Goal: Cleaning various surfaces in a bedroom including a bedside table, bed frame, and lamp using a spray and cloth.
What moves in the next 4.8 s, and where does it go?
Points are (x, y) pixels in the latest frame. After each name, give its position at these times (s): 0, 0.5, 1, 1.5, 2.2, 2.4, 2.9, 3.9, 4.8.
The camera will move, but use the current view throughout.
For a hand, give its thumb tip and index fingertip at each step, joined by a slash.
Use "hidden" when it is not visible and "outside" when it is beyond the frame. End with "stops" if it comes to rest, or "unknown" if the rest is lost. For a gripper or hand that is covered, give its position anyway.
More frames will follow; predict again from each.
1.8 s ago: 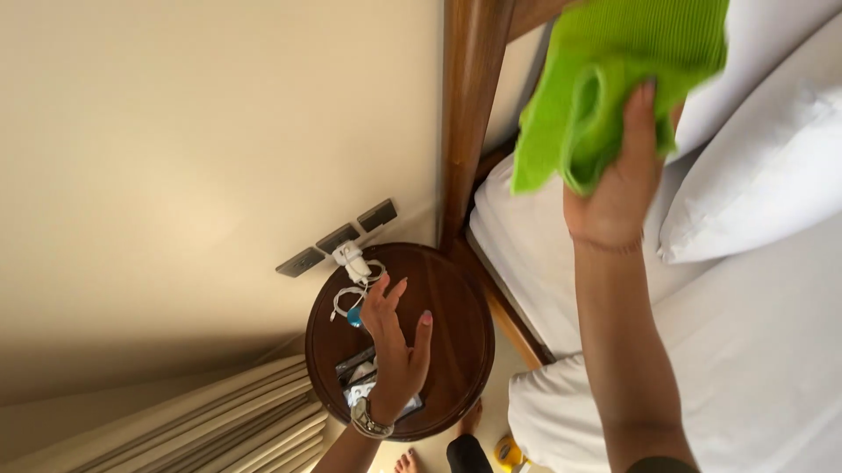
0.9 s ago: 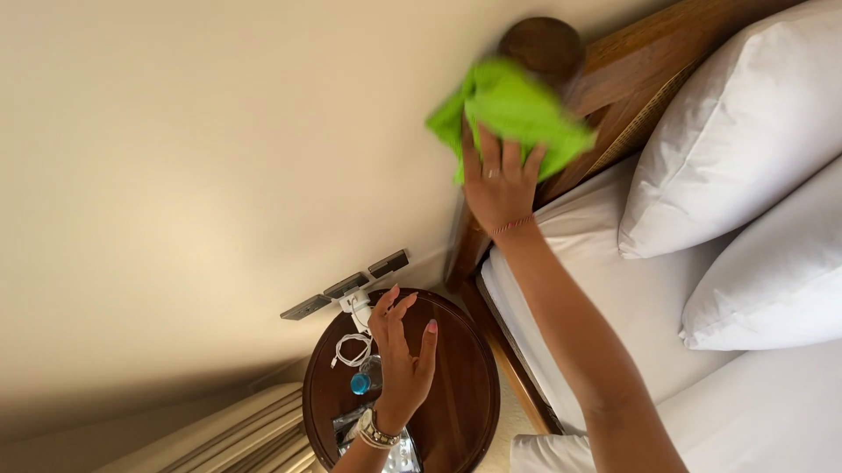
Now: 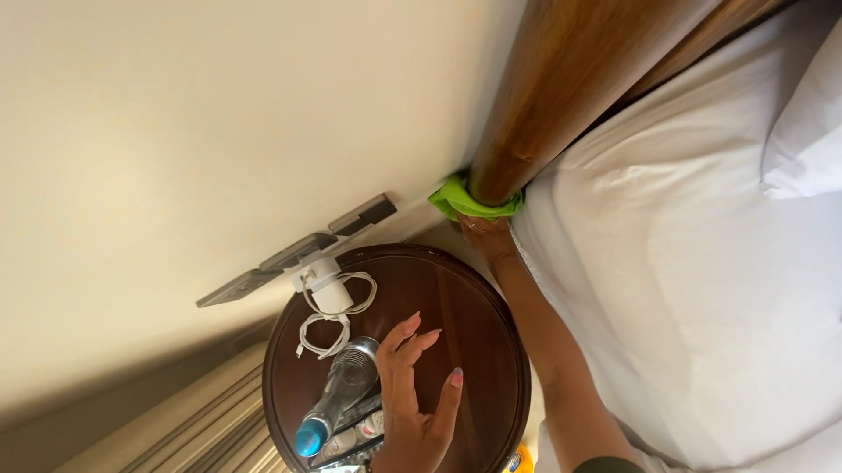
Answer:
green cleaning cloth: (474, 201) (467, 243) (544, 367) (557, 375) hidden hidden hidden outside outside
left hand: (454, 372)/(434, 334) (475, 385)/(460, 352) (528, 428)/(518, 388) outside/(586, 467) unknown
right hand: (470, 223)/(455, 203) (467, 275)/(465, 267) (521, 382)/(528, 359) (559, 406)/(568, 360) unknown

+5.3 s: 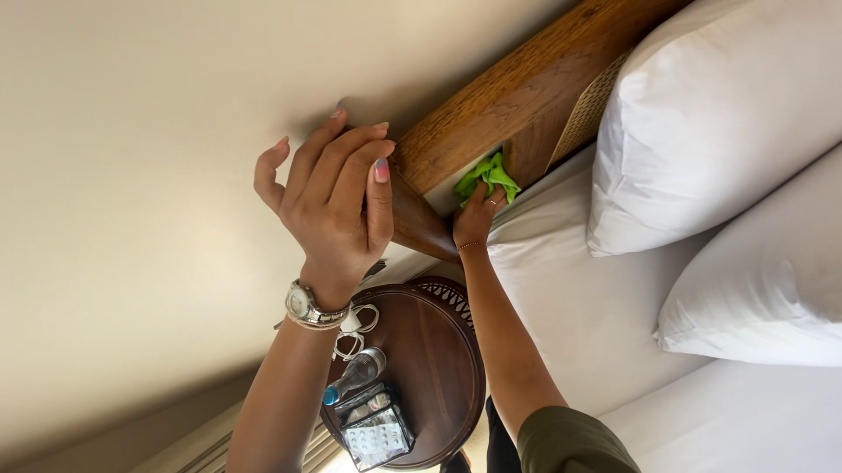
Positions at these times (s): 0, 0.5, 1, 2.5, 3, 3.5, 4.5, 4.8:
green cleaning cloth: (488, 177) (449, 224) (414, 241) hidden hidden hidden hidden hidden
right hand: (467, 206)/(477, 177) (456, 218)/(449, 208) (418, 230)/(417, 203) unknown

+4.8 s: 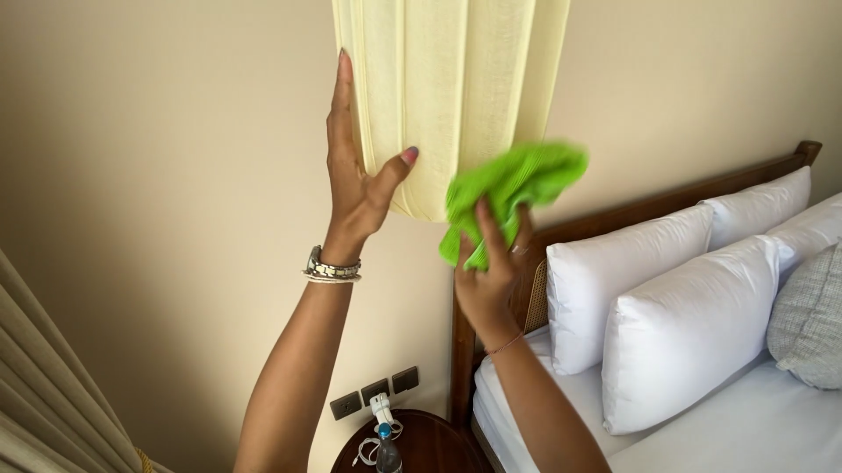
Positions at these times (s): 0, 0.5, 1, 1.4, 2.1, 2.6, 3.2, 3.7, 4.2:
green cleaning cloth: (507, 194) (586, 158) (496, 217) (443, 251) (478, 277) (475, 221) (675, 8) hidden hidden
cream fabric pendant lampshade: (447, 79) (415, 93) (447, 94) (434, 88) (423, 75) (427, 48) (435, 59) (432, 48) (424, 40)
left hand: (417, 156)/(341, 65) (331, 172)/(211, 103) (475, 151)/(336, 46) (446, 137)/(332, 48) (461, 143)/(364, 47) (460, 132)/(371, 39) (476, 139)/(383, 50) (484, 145)/(393, 52) (494, 140)/(402, 60)
right hand: (465, 234)/(477, 198) (608, 163)/(631, 133) unknown

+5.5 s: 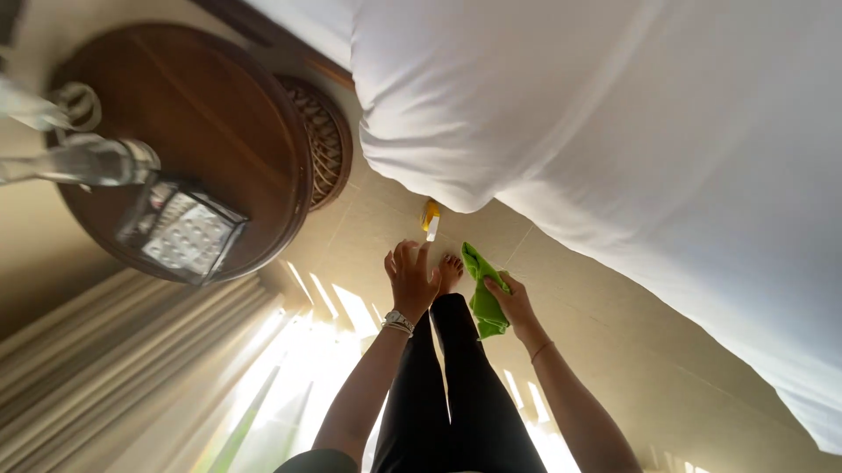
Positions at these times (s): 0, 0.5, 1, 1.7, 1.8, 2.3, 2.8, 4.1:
green cleaning cloth: (484, 289) (455, 254) (458, 265) (593, 419) (635, 459) outside outside outside
yellow spray bottle: (430, 218) (430, 218) (437, 227) (614, 435) outside outside outside outside
left hand: (437, 268)/(427, 242) (444, 243)/(427, 224) (448, 253)/(447, 237) (622, 459)/(682, 460) outside outside outside outside
right hand: (486, 280)/(481, 279) (457, 246)/(458, 242) (461, 252)/(458, 249) (594, 423)/(583, 401) (639, 461)/(631, 437) outside outside outside

